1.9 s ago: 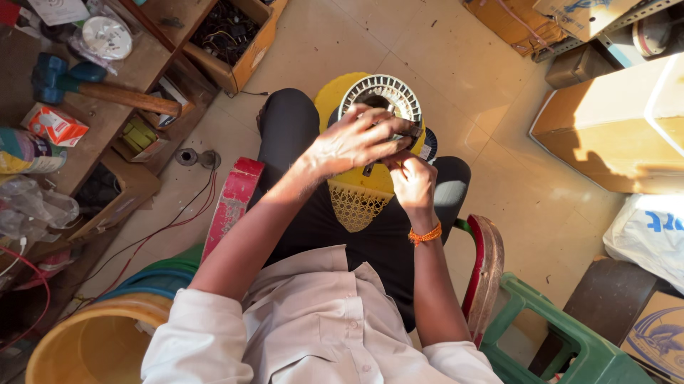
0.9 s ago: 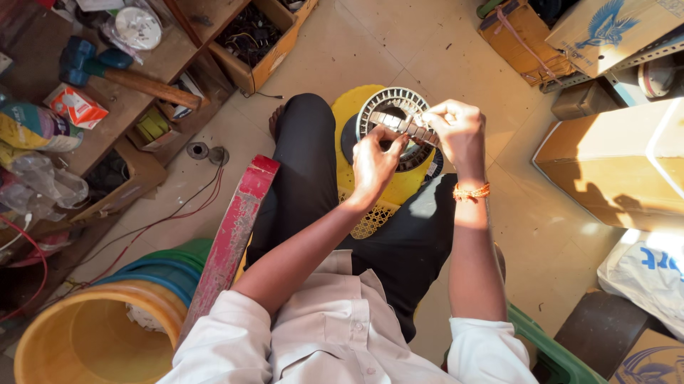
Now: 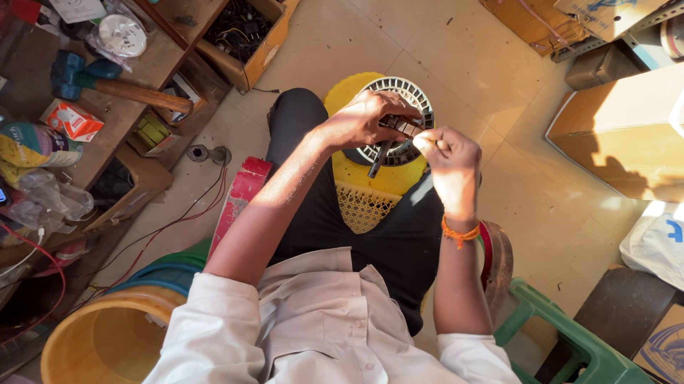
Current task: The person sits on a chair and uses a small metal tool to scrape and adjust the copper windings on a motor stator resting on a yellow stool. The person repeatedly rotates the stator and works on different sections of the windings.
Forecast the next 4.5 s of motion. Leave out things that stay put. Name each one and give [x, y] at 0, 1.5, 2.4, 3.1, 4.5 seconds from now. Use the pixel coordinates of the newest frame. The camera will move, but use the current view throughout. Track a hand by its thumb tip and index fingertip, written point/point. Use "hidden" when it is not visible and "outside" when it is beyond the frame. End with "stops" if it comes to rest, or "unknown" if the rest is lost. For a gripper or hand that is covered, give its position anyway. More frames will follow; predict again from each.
small thin metal tool: [427, 140] [405, 134] [432, 106] [431, 115] hidden
left hand: [402, 144]/[420, 115] [396, 148]/[398, 143] [403, 129]/[399, 125] [403, 141]/[423, 110] [392, 144]/[415, 124]
right hand: [418, 142]/[419, 140] [422, 134]/[422, 130] [437, 104]/[438, 102] [445, 120]/[445, 114] [433, 187]/[427, 182]

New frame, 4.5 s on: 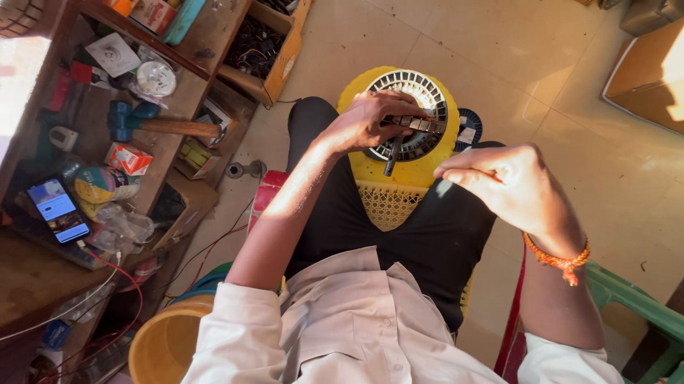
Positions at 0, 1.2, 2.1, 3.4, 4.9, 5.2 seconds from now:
motor stator with copper windings: [408, 123] [386, 143] [404, 132] [402, 120] [417, 113] [418, 111]
left hand: [408, 137]/[429, 113] [361, 165]/[390, 131] [396, 150]/[412, 117] [389, 152]/[399, 146] [415, 128]/[413, 131] [419, 124]/[417, 127]
right hand: [453, 177]/[447, 173] [370, 219]/[365, 211] [385, 165]/[406, 152] [418, 170]/[420, 168] [439, 82]/[444, 79] [458, 71]/[464, 69]

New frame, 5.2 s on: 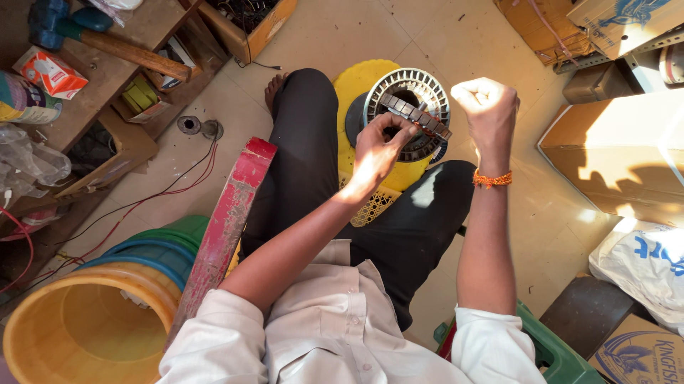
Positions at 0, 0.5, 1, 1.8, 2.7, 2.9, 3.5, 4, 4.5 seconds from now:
left hand: [413, 129]/[408, 131] [418, 134]/[436, 113] [419, 137]/[434, 116] [389, 152]/[413, 149] [405, 137]/[404, 136] [408, 131]/[404, 130] [419, 134]/[438, 111] [413, 131]/[431, 117] [410, 133]/[436, 115]
right hand: [460, 89]/[464, 89] [481, 104]/[480, 104] [434, 146]/[433, 140] [416, 171]/[421, 173] [445, 94]/[447, 96] [441, 94]/[443, 93] [465, 108]/[467, 110] [449, 131]/[446, 130] [406, 154]/[407, 154]

